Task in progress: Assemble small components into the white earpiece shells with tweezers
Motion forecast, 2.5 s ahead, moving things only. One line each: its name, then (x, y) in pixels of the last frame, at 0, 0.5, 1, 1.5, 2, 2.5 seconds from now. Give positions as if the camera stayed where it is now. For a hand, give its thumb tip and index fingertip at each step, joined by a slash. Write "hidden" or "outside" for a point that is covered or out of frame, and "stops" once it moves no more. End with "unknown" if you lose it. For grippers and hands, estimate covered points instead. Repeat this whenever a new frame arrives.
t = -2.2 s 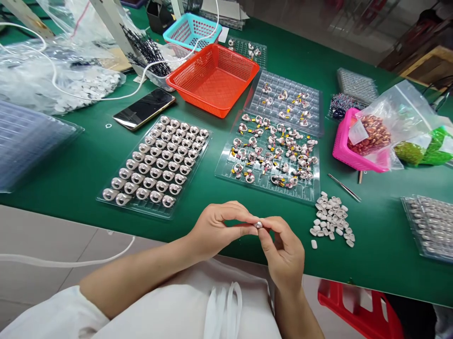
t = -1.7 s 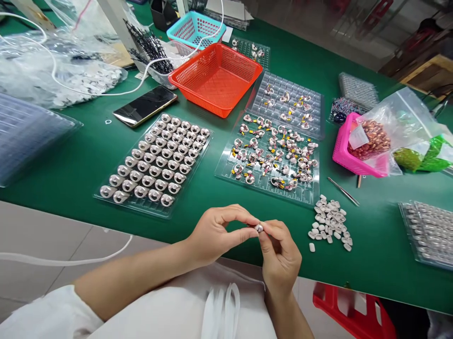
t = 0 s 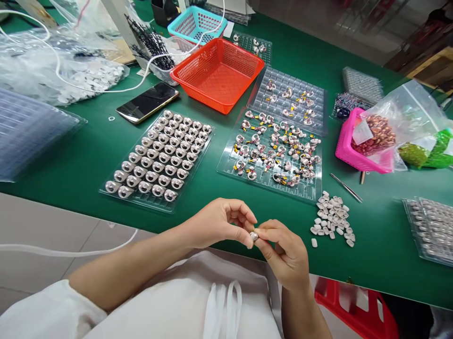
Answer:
white earpiece shell: (253, 236) (250, 240) (259, 228) (259, 226) (256, 227) (249, 235)
left hand: (256, 249)/(254, 227) (255, 250)/(251, 233) (259, 232)/(260, 230) (258, 229)/(258, 228) (256, 231)/(260, 228) (254, 247)/(250, 236)
right hand: (257, 240)/(253, 238) (254, 240)/(249, 242) (262, 232)/(259, 229) (260, 229)/(258, 228) (259, 231)/(257, 228) (254, 238)/(248, 238)

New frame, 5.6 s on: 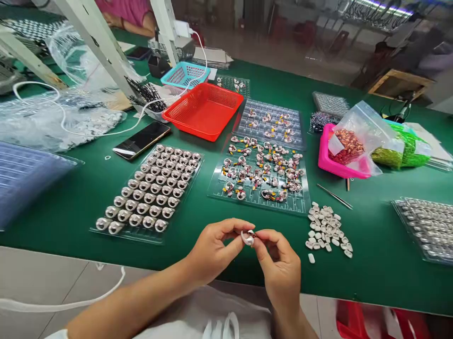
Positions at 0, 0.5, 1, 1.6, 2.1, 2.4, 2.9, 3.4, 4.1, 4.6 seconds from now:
white earpiece shell: (248, 237) (247, 245) (247, 241) (247, 244) (245, 241) (243, 240) (243, 244) (242, 245) (251, 238) (248, 237)
left hand: (249, 236)/(254, 231) (248, 245)/(254, 237) (253, 241)/(256, 238) (261, 245)/(254, 246) (257, 245)/(250, 240) (256, 241)/(251, 241) (254, 249)/(250, 241) (251, 250)/(247, 245) (252, 246)/(252, 235) (241, 241)/(247, 243)
right hand: (255, 239)/(253, 237) (256, 246)/(255, 249) (255, 247)/(253, 246) (257, 252)/(251, 249) (252, 246)/(246, 245) (250, 244)/(244, 244) (254, 250)/(243, 248) (251, 249)/(242, 250) (251, 241)/(250, 245) (248, 238)/(247, 244)

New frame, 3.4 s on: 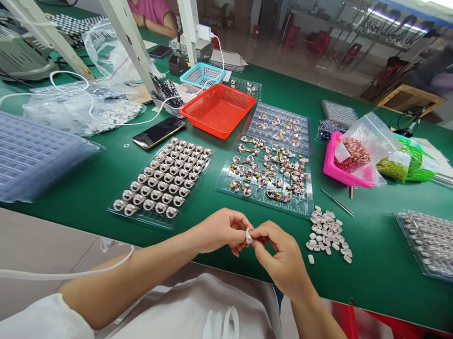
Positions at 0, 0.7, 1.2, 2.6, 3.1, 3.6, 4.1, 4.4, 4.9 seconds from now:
white earpiece shell: (248, 236) (256, 232) (254, 230) (254, 230) (250, 234) (248, 235) (250, 236) (247, 229) (256, 229)
left hand: (257, 241)/(253, 238) (257, 238)/(258, 230) (247, 233)/(252, 237) (253, 232)/(252, 229) (252, 234)/(253, 235) (256, 237)/(253, 237) (257, 237)/(255, 232) (254, 231)/(251, 227) (262, 230)/(262, 227)
right hand: (257, 241)/(248, 241) (256, 234)/(255, 238) (254, 231)/(252, 237) (257, 239)/(252, 238) (255, 245)/(245, 241) (260, 246)/(255, 236) (255, 243)/(252, 239) (323, 252)/(321, 248) (346, 208)/(340, 202)

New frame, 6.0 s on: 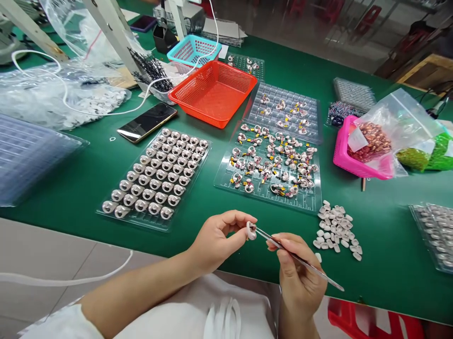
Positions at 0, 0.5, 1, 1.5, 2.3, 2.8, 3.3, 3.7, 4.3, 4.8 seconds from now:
white earpiece shell: (251, 231) (251, 230) (250, 234) (251, 239) (256, 242) (255, 243) (260, 248) (259, 249) (259, 252) (256, 249)
metal tweezers: (297, 258) (296, 256) (293, 256) (296, 254) (300, 259) (280, 257) (283, 250) (284, 249) (290, 253) (278, 246)
left hand: (255, 230)/(257, 225) (256, 232)/(256, 225) (256, 234)/(258, 228) (254, 235)/(259, 236) (263, 244)/(261, 247) (262, 247)/(267, 238) (263, 250)/(271, 242) (265, 250)/(271, 245) (267, 255)/(269, 255) (256, 248)/(268, 240)
right hand: (279, 252)/(282, 244) (279, 251)/(280, 243) (276, 252)/(276, 246) (282, 251)/(281, 247) (283, 250)/(270, 248) (258, 248)/(257, 246) (262, 245)/(263, 249) (261, 244)/(264, 250) (262, 249)/(268, 255) (259, 246)/(263, 250)

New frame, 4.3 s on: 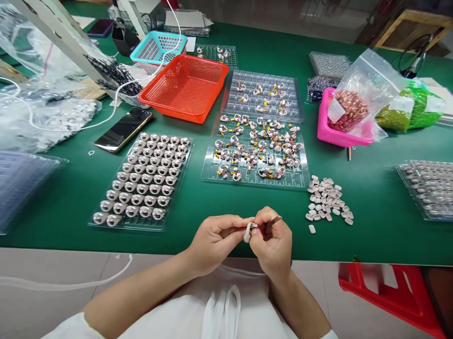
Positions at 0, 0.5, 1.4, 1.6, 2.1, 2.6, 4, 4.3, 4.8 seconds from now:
white earpiece shell: (249, 232) (246, 230) (241, 219) (240, 221) (244, 228) (246, 233) (250, 228) (252, 228) (235, 218)
metal tweezers: (270, 224) (262, 219) (262, 219) (262, 221) (268, 229) (270, 227) (268, 219) (268, 217) (298, 227)
left hand: (254, 232)/(258, 232) (245, 228)/(257, 220) (246, 218)/(244, 214) (245, 220)/(244, 216) (240, 226)/(250, 220) (240, 229)/(251, 225) (245, 227)/(255, 222) (248, 230)/(255, 222) (241, 220)/(242, 217)
right hand: (253, 229)/(258, 233) (250, 227)/(254, 230) (245, 224)/(245, 230) (247, 225)/(246, 232) (250, 228)/(250, 237) (251, 229)/(252, 237) (253, 221)/(254, 223) (252, 223)/(255, 222) (293, 222)/(270, 221)

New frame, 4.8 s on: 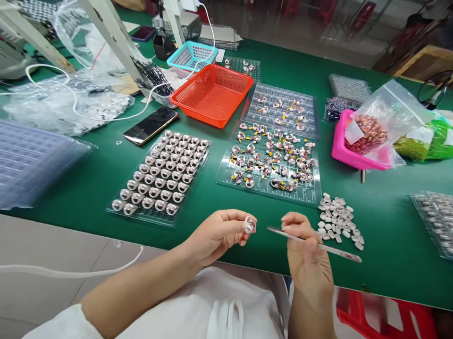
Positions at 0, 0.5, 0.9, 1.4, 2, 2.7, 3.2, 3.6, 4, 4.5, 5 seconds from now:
metal tweezers: (314, 244) (298, 251) (294, 243) (292, 249) (291, 252) (290, 262) (296, 270) (293, 266) (293, 264) (300, 251) (302, 277)
left hand: (257, 228)/(256, 225) (255, 223)/(254, 217) (257, 224)/(254, 217) (258, 222)/(254, 216) (257, 222)/(253, 216) (257, 222)/(254, 217) (258, 225)/(256, 221) (258, 226)/(255, 221) (256, 226)/(255, 221) (257, 229)/(257, 225) (256, 231)/(255, 230)
right hand: (309, 238)/(285, 234) (289, 251)/(287, 241) (290, 242)/(286, 235) (285, 246)/(284, 239) (286, 251)/(285, 242) (278, 257)/(278, 248) (283, 264)/(282, 257) (280, 261)/(279, 251) (280, 259)/(279, 251) (288, 248)/(284, 242) (286, 265)/(269, 257)

